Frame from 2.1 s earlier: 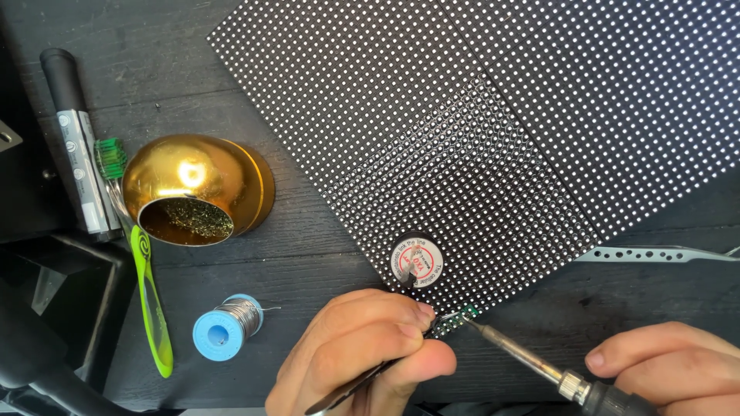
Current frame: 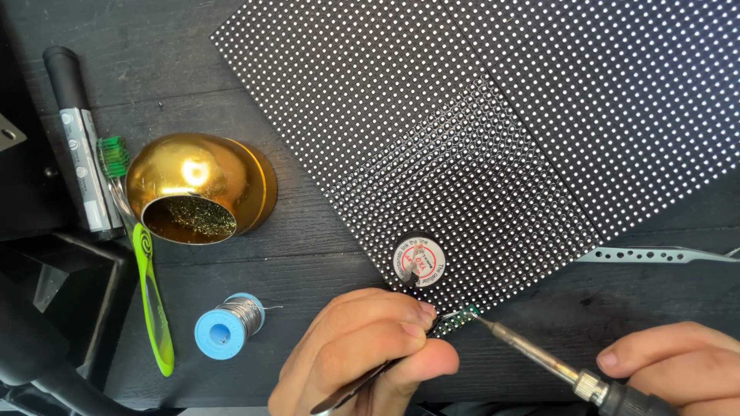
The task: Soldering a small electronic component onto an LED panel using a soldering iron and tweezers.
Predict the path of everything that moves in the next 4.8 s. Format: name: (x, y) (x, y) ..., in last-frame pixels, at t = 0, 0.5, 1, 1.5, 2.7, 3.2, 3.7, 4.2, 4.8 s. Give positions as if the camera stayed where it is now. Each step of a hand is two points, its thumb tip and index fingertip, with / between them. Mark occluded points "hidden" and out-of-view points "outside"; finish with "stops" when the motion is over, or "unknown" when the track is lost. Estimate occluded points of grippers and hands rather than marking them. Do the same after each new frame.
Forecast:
soldering iron: hidden hidden (591, 389) (606, 377) hidden hidden hidden hidden outside
black tweezers: (376, 371) (379, 372) (380, 373) (355, 402) outside outside outside outside outside
blue spool of solder wire: (229, 327) (229, 327) (229, 327) (229, 327) (179, 415) (177, 409) outside outside outside
gold soldering tip cleaner: (201, 188) (201, 188) (201, 188) (201, 188) (147, 273) (169, 281) (188, 300) stops
left hand: (453, 357)/(417, 340) (455, 356)/(419, 339) (456, 358)/(420, 341) (427, 407)/(387, 364) outside outside outside outside outside

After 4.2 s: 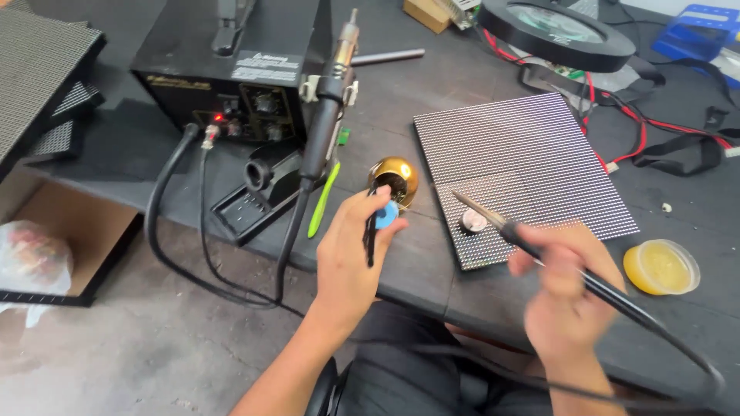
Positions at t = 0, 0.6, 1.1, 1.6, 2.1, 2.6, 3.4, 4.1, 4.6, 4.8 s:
soldering iron: (526, 243) (561, 316) (554, 315) (555, 318) (555, 319) (555, 318) (556, 318) (565, 305) (573, 288) (560, 293)
black tweezers: (371, 225) (440, 256) (440, 260) (435, 261) (435, 260) (434, 259) (433, 259) (402, 237) (449, 231) (454, 209)
blue spool of solder wire: (385, 214) (435, 281) hidden hidden hidden hidden hidden hidden (374, 242) (374, 242)
left hand: (400, 222)/(388, 199) (459, 251)/(460, 247) (457, 259)/(457, 259) (455, 257)/(453, 257) (451, 258)/(453, 256) (451, 256)/(452, 255) (451, 256)/(451, 255) (414, 230)/(421, 227) (474, 229)/(483, 217) (474, 212)/(477, 212)
right hand: (556, 253)/(527, 237) (625, 337)/(583, 318) (620, 337)/(577, 317) (622, 339)/(574, 316) (621, 340)/(574, 315) (621, 340)/(573, 317) (620, 336)/(574, 316) (638, 332)/(589, 305) (641, 286)/(612, 303) (632, 307)/(590, 313)

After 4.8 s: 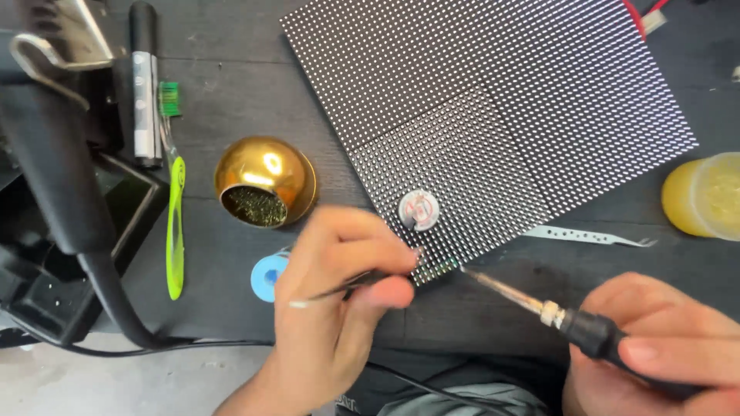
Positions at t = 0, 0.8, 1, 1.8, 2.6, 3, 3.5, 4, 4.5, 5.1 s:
soldering iron: (582, 328) (559, 338) (558, 338) (553, 340) (548, 344) (552, 349) (556, 342) (549, 336) (546, 335) (543, 332)
black tweezers: (356, 282) (389, 252) (388, 251) (387, 260) (395, 272) (392, 271) (399, 269) (404, 270) stops
left hand: (395, 293)/(410, 258) (418, 257)/(402, 233) (418, 255)/(402, 230) (430, 255)/(410, 243) (437, 253)/(422, 253) (435, 255)/(420, 250) (444, 251)/(428, 250) stops
right hand: (735, 394)/(637, 357) (580, 380)/(584, 374) (582, 383)/(591, 373) (591, 375)/(596, 376) (588, 374)/(601, 383) (593, 377)/(590, 384) (596, 378)/(595, 384) (590, 364)/(602, 378) (587, 363)/(598, 375) (593, 361)/(595, 365)

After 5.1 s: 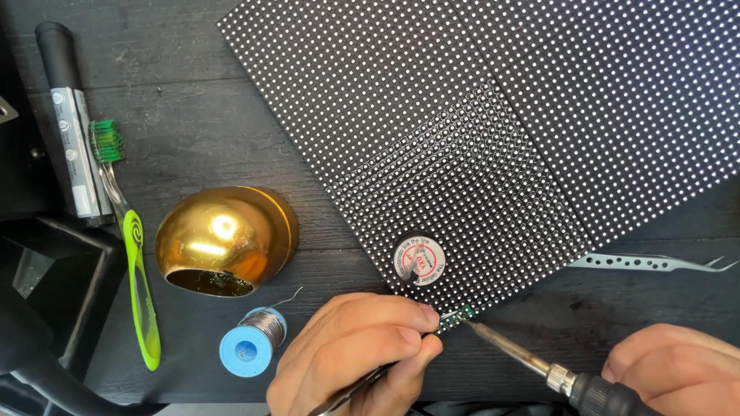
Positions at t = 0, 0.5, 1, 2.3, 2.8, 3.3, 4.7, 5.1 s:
soldering iron: (569, 384) (566, 382) (564, 381) hidden hidden hidden (577, 396) (574, 396)
left hand: (434, 337)/(410, 341) (436, 335)/(413, 342) (436, 335)/(412, 339) (437, 335)/(412, 338) (436, 333)/(413, 336) (433, 340)/(408, 344) (423, 351)/(389, 345) (430, 344)/(399, 343)

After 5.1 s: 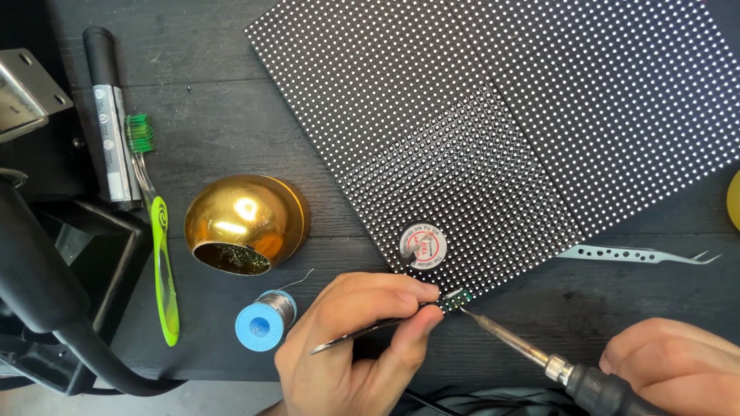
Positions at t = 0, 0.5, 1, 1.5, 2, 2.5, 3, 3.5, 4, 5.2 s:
black tweezers: (384, 324) (384, 331) (381, 335) stops
small round desoldering wick spool: (423, 246) (428, 244) (428, 243) (435, 241) stops
left hand: (435, 307)/(408, 304) (442, 315)/(416, 309) (441, 314)/(413, 309) (437, 307)/(416, 314) stops
right hand: outside/(631, 408) outside outside/(626, 411) outside/(629, 412) outside (612, 412)/(627, 406) (611, 409)/(629, 406) (621, 414)/(627, 405) outside/(634, 410) (614, 411)/(628, 408)

